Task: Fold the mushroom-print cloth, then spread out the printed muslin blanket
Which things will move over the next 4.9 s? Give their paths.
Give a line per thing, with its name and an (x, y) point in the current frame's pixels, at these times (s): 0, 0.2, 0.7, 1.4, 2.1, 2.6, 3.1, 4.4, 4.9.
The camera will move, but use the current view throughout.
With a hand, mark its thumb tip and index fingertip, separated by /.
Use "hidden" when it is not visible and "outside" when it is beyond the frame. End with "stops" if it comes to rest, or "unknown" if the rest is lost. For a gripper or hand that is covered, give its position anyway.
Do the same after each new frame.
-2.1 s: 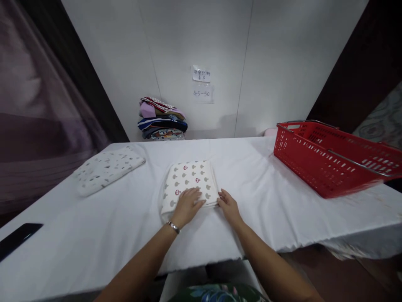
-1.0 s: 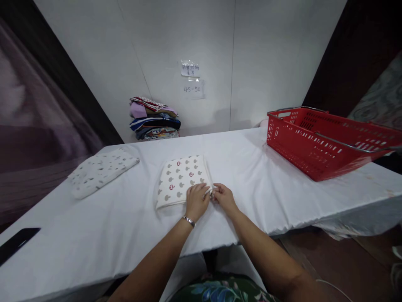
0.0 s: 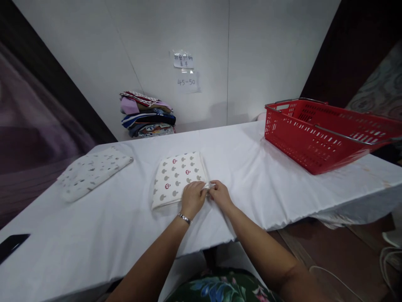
left hand: (204, 189)/(207, 186) (204, 189)/(207, 186) (205, 195)/(209, 186) (202, 190)/(205, 185) (204, 198)/(208, 191) (158, 211)/(162, 199) (157, 211)/(161, 201) (180, 196)/(178, 184) (178, 195)/(177, 184)
right hand: (210, 189)/(209, 182) (211, 188)/(211, 180) (212, 189)/(211, 181) (207, 194)/(207, 189) (206, 186)/(208, 184) (208, 192)/(212, 181) (208, 195)/(208, 189) (185, 184)/(185, 175) (169, 171)/(170, 162)

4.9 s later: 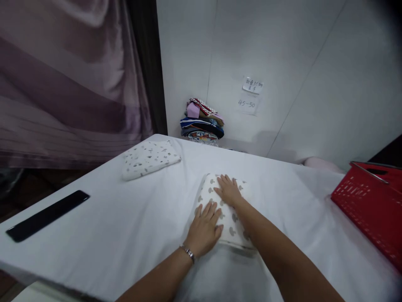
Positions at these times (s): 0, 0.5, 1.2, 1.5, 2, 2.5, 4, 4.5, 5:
folded mushroom-print cloth: (223, 207) (226, 208) (225, 210) (222, 188) (225, 189) (231, 192) (233, 193) stops
left hand: (222, 226)/(223, 211) (219, 227)/(223, 211) (211, 196)/(206, 196) (210, 172)/(206, 169) (227, 213)/(230, 203) (231, 221)/(232, 209) (240, 215)/(240, 207) (238, 211)/(239, 208) (239, 216)/(241, 215)
right hand: (215, 189)/(218, 178) (221, 189)/(222, 180) (240, 190)/(242, 183) (244, 182)/(246, 179) (249, 188)/(251, 188) (257, 203)/(253, 196) (256, 209)/(249, 204) stops

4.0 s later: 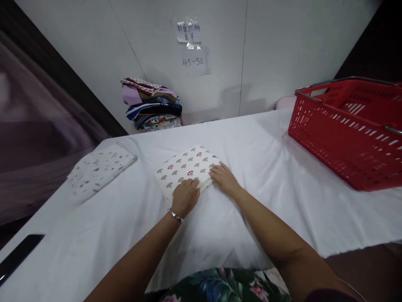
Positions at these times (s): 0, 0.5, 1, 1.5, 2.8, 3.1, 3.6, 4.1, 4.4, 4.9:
left hand: (198, 189)/(199, 182) (196, 187)/(199, 182) (197, 191)/(201, 188) (201, 190)/(201, 188) (198, 185)/(199, 184) (200, 189)/(201, 187) (200, 190)/(208, 180) stops
right hand: (213, 178)/(207, 175) (213, 178)/(207, 175) (214, 177)/(209, 176) (215, 180)/(210, 177) (213, 176)/(208, 175) (214, 178)/(208, 176) (214, 178)/(210, 174) (219, 174)/(215, 169) (226, 165)/(224, 167) (223, 171)/(222, 166)

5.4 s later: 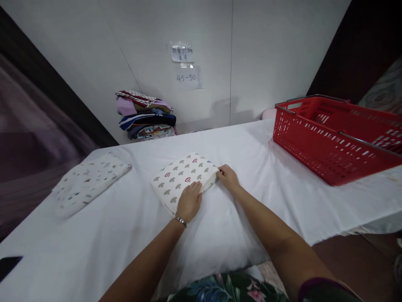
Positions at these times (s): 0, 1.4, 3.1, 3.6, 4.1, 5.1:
left hand: (200, 193)/(202, 184) (185, 210)/(193, 197) (166, 197)/(164, 206) (166, 198)/(164, 204) (162, 194)/(161, 199) (166, 195)/(162, 197)
right hand: (219, 172)/(216, 173) (205, 181)/(203, 173) (206, 181)/(204, 174) (206, 181)/(204, 174) (206, 181)/(204, 174) (213, 171)/(212, 165)

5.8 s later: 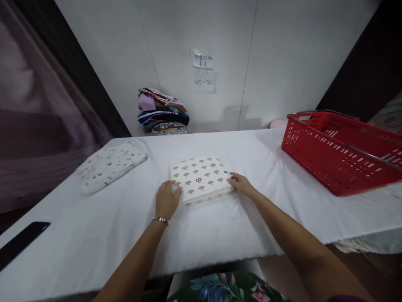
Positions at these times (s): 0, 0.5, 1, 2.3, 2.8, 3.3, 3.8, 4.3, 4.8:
left hand: (181, 188)/(177, 183) (213, 195)/(214, 192) (224, 188)/(225, 187) (228, 188)/(228, 189) (230, 188)/(230, 189) (229, 188)/(230, 189) (222, 189)/(225, 186) (226, 186)/(229, 183) (227, 187)/(230, 186)
right hand: (230, 179)/(229, 174) (232, 188)/(228, 183) (233, 189)/(230, 183) (233, 188)/(229, 182) (234, 188)/(229, 182) (232, 189)/(228, 183) stops

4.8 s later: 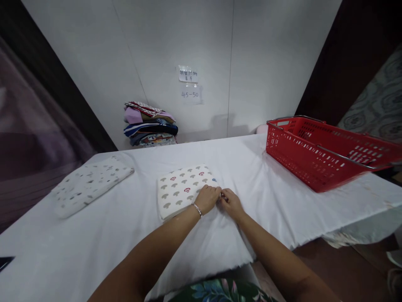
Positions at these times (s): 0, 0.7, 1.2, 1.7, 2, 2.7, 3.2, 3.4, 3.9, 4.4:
left hand: (216, 195)/(219, 193) (217, 194)/(218, 188) (215, 194)/(218, 183) (213, 201)/(214, 193) (214, 198)/(213, 195) (216, 197)/(213, 194) (213, 198)/(215, 193) (212, 199)/(215, 193) (206, 201)/(210, 194) (193, 203)/(195, 201)

